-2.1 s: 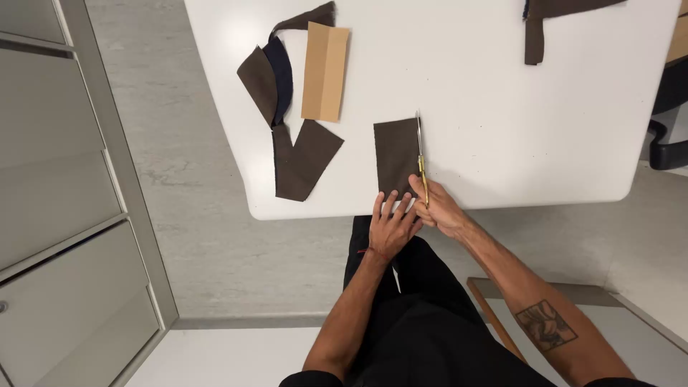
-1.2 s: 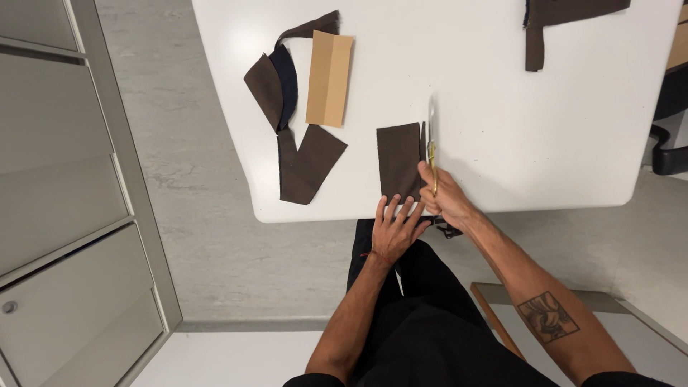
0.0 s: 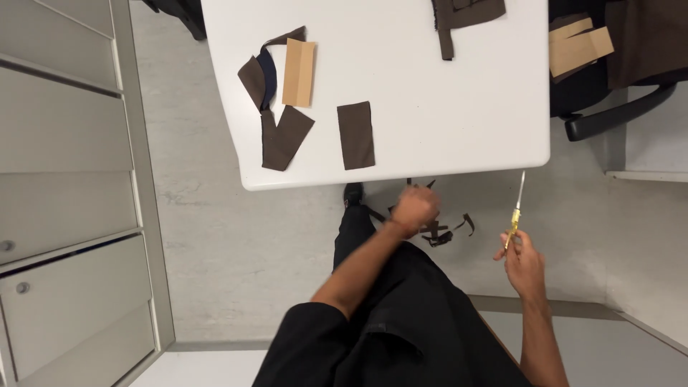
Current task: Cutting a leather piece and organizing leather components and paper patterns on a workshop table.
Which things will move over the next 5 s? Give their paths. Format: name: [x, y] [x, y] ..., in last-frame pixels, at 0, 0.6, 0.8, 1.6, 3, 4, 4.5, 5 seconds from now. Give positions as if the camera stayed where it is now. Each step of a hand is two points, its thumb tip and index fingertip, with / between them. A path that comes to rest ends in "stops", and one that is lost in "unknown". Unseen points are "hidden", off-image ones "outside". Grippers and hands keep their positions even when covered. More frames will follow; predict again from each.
gold-handled scissors: [516, 217] [423, 147] [418, 137] [411, 128] stops
brown leather rectangle: [356, 135] [347, 132] [368, 138] [593, 80] hidden hidden [481, 16] [481, 16]
brown and navy leather offcut: [269, 108] [269, 108] [269, 108] [269, 108] [276, 93] [262, 100] [280, 112] [295, 123]
tan paper pattern: [299, 73] [299, 73] [299, 73] [299, 73] [291, 58] [340, 67] stops
left hand: [433, 211]/[434, 202] [353, 157]/[349, 150] [363, 132]/[365, 135] [496, 105]/[495, 86] [253, 88]/[252, 80] [218, 97]/[226, 88] [247, 124]/[208, 108] [295, 148]/[285, 120]
right hand: [501, 235]/[505, 235] [415, 164]/[430, 161] [411, 153]/[427, 149] [605, 81]/[609, 76] [297, 108]/[299, 90] [290, 90]/[294, 81] [329, 141]/[341, 118] [293, 125]/[306, 120]

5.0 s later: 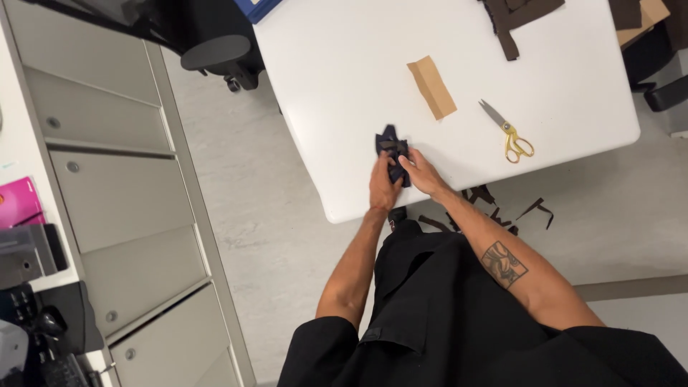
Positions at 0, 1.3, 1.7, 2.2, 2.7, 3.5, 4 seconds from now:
brown and navy leather offcut: [392, 154] [528, 299] [567, 302] [579, 251] [549, 222] hidden hidden
bunch of leather scraps: [478, 204] [478, 204] [478, 204] [478, 204] [478, 204] [481, 243] [478, 232]
left hand: [402, 179]/[388, 153] [507, 267]/[501, 270] [527, 280]/[518, 278] [450, 250]/[439, 245] [458, 240]/[443, 229] [495, 253]/[501, 232] [483, 252]/[488, 226]
right hand: [399, 157]/[403, 149] [516, 271]/[492, 262] [534, 289]/[532, 283] [560, 253]/[566, 250] [537, 219]/[546, 219] [489, 250]/[503, 229] [493, 240]/[505, 227]

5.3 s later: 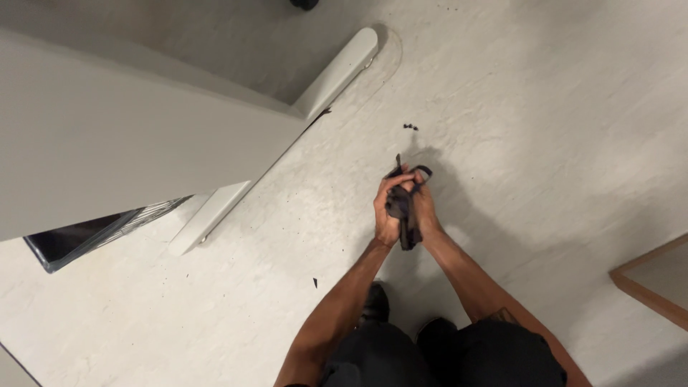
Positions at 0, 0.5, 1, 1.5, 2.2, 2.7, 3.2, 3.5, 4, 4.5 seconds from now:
bunch of leather scraps: [403, 202] [318, 224] [299, 246] [329, 230] [371, 221] [418, 323] hidden hidden hidden hidden
small tapered leather strip: [326, 112] [326, 112] [332, 114] [370, 149] hidden hidden hidden hidden hidden hidden
left hand: [401, 192]/[406, 177] [294, 216]/[308, 221] [277, 235]/[290, 232] [307, 216]/[323, 209] [356, 200]/[374, 197] [396, 258]/[444, 242] unknown
right hand: [415, 175]/[401, 177] [353, 180]/[348, 162] [389, 130]/[378, 112] [412, 161]/[407, 156] [390, 231]/[385, 229] [477, 381]/[452, 349] unknown

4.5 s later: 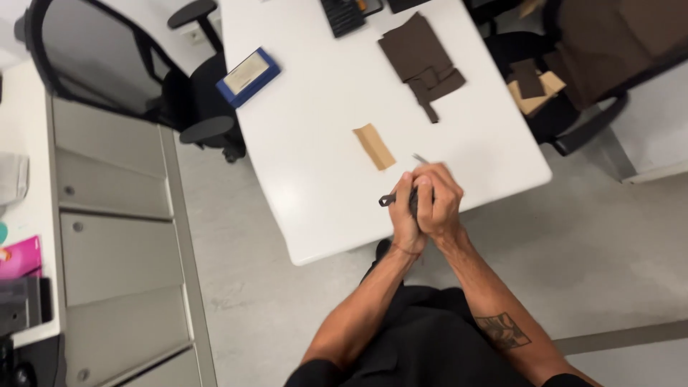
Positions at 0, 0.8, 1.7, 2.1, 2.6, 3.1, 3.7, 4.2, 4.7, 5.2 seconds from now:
tan paper pattern: [374, 146] [374, 146] [374, 146] [374, 146] [374, 146] [376, 142] [385, 157] [511, 77] [545, 68] [549, 72]
bunch of leather scraps: [413, 201] [404, 174] [403, 207] [410, 197] [399, 208] [433, 211] [480, 175] [449, 186] [456, 187] [456, 189]
left hand: [406, 177]/[422, 182] [390, 145]/[394, 149] [382, 162]/[396, 172] [394, 160]/[392, 159] [367, 176]/[369, 176] [384, 154]/[377, 146] [388, 168]/[378, 157] [510, 99]/[501, 78] [549, 82]/[537, 68] [548, 79]/[541, 68]
right hand: [424, 177]/[416, 183] [400, 147]/[398, 161] [391, 178]/[386, 182] [400, 168]/[398, 172] [389, 188]/[396, 188] [424, 183]/[428, 185] [472, 154]/[484, 156] [460, 165]/[466, 153] [515, 151]/[495, 129] unknown

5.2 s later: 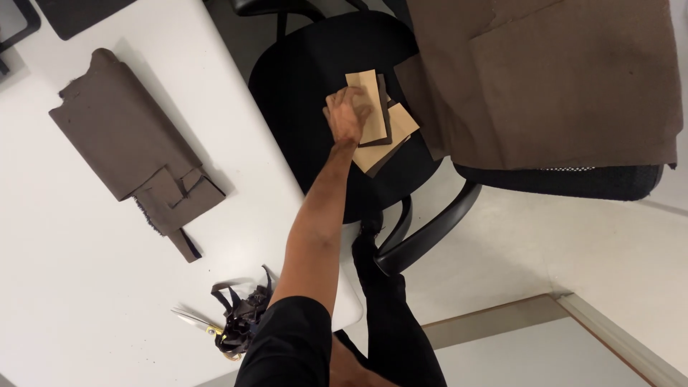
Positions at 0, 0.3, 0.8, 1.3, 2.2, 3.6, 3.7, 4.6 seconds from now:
brown leather rectangle: [384, 110] [384, 110] [384, 110] [384, 110] [376, 103] [250, 75] [195, 84] [176, 144]
tan paper pattern: [368, 105] [366, 107] [360, 117] [356, 113] [367, 128] [255, 133] [216, 142] [200, 189]
stack of paper patterns and leather pieces: [388, 138] [388, 138] [388, 138] [388, 138] [370, 124] [240, 125] [197, 135] [186, 179]
large folded brown leather: [134, 145] [134, 145] [134, 145] [134, 145] [134, 145] [134, 145] [134, 145] [189, 197]
left hand: [371, 111]/[360, 94] [362, 107]/[362, 92] [363, 115]/[345, 89] [344, 109]/[329, 93] [362, 121]/[328, 95] [228, 157]/[209, 149] [186, 173]/[167, 167] [170, 207]/[143, 197]

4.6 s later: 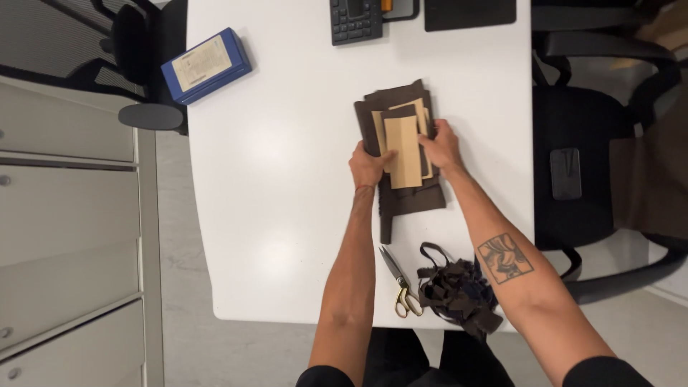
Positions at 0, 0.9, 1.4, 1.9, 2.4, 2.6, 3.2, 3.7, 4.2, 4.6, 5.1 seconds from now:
gold-handled scissors: [402, 285] [402, 285] [402, 285] [402, 285] [402, 285] [402, 285] [385, 242] [468, 233] [534, 257] [575, 277] [605, 286]
brown leather rectangle: [404, 112] [289, 193] [271, 186] stops
tan paper pattern: [403, 152] [284, 228] [263, 219] stops
bunch of leather scraps: [459, 290] [459, 290] [459, 290] [430, 248] [382, 147] [356, 122] [349, 129] stops
stack of paper patterns and leather pieces: [401, 140] [282, 219] [265, 210] stops
large folded brown leather: [400, 153] [285, 230] [264, 215] stops
left hand: [395, 152]/[371, 138] [280, 235]/[249, 212] [321, 272]/[294, 253] [356, 251]/[329, 226] [338, 207]/[325, 183] [379, 264]/[373, 243] [363, 226]/[327, 208] [416, 241]/[404, 205] [401, 296]/[415, 263] [440, 260]/[443, 221] [502, 246]/[506, 210]
right hand: [417, 136]/[429, 124] [324, 211]/[327, 201] [444, 261]/[469, 229] [409, 283]/[440, 240] [372, 184]/[390, 138] [352, 158]/[362, 109] [374, 259]/[395, 246] [461, 239]/[468, 242] [523, 260]/[521, 262] [562, 277]/[558, 280] [593, 283]/[589, 286]

